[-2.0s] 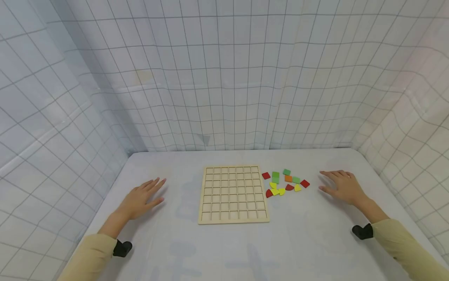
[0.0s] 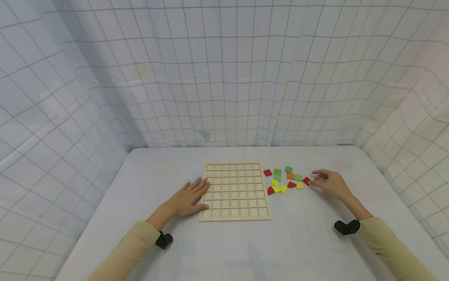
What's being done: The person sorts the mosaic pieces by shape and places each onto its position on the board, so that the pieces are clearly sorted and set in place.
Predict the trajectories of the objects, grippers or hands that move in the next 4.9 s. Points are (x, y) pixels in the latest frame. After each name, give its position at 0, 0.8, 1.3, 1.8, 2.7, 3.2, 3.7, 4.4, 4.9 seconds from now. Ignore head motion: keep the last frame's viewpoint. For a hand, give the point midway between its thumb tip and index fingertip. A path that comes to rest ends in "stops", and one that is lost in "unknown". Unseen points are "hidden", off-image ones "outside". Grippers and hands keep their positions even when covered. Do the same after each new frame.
red square tile: (307, 180) (307, 181) (307, 180) (306, 180) (305, 171) (293, 170) (283, 166) (264, 167) (251, 166)
right hand: (304, 178) (301, 182) (302, 183) (301, 183) (300, 174) (287, 172) (277, 168) (259, 169) (246, 167)

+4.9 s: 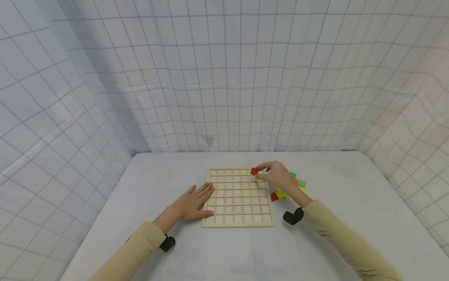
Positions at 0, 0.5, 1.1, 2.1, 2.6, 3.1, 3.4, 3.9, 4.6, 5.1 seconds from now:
red square tile: (255, 171) (244, 169) (236, 169) (223, 171) (218, 171) (215, 171) stops
right hand: (249, 172) (239, 171) (230, 171) (216, 172) (212, 171) stops

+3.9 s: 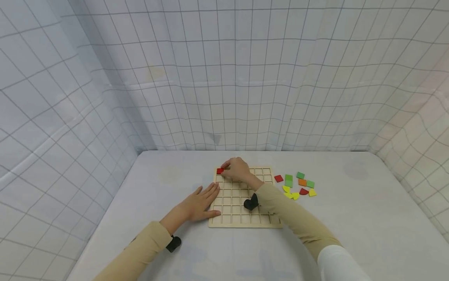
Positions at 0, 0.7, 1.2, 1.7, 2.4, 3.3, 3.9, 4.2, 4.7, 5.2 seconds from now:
right hand: (214, 170) (214, 170) (217, 169) (226, 166) (245, 165) (275, 168) (290, 176) (297, 178) (303, 182) (303, 183)

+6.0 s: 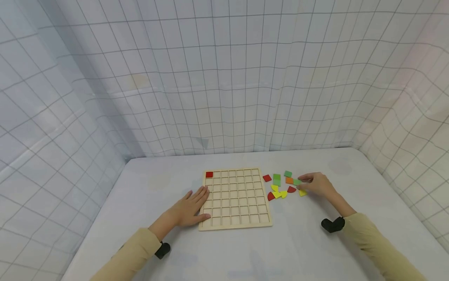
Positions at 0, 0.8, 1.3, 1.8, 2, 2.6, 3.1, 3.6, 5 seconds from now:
light green square tile: (297, 182) (297, 183) (297, 179) (289, 180) (284, 180) (263, 177) (249, 178) (239, 178) (219, 173)
right hand: (290, 183) (291, 184) (291, 180) (283, 181) (278, 181) (256, 178) (242, 178) (232, 179) (213, 174)

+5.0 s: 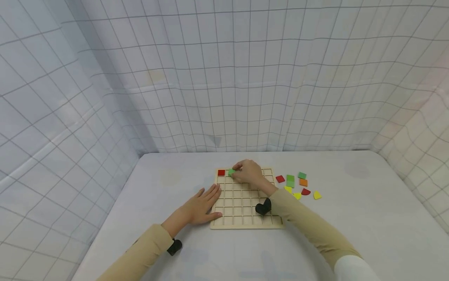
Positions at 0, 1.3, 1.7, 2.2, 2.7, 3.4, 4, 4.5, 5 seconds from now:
right hand: (225, 172) (223, 172) (222, 172) (222, 172) (227, 170) (241, 170) (257, 171) (272, 171) (286, 172)

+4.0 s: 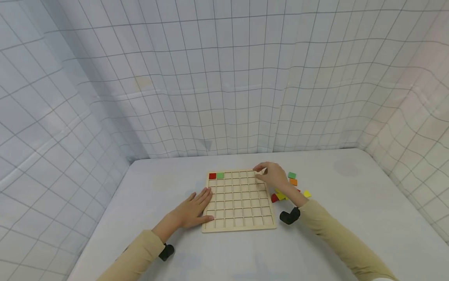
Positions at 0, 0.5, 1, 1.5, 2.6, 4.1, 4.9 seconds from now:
orange square tile: (293, 182) (293, 182) (293, 182) (293, 182) (293, 183) (292, 181) (274, 179)
right hand: (247, 173) (262, 172) (276, 173) (284, 179) (289, 183) (287, 183) (270, 181)

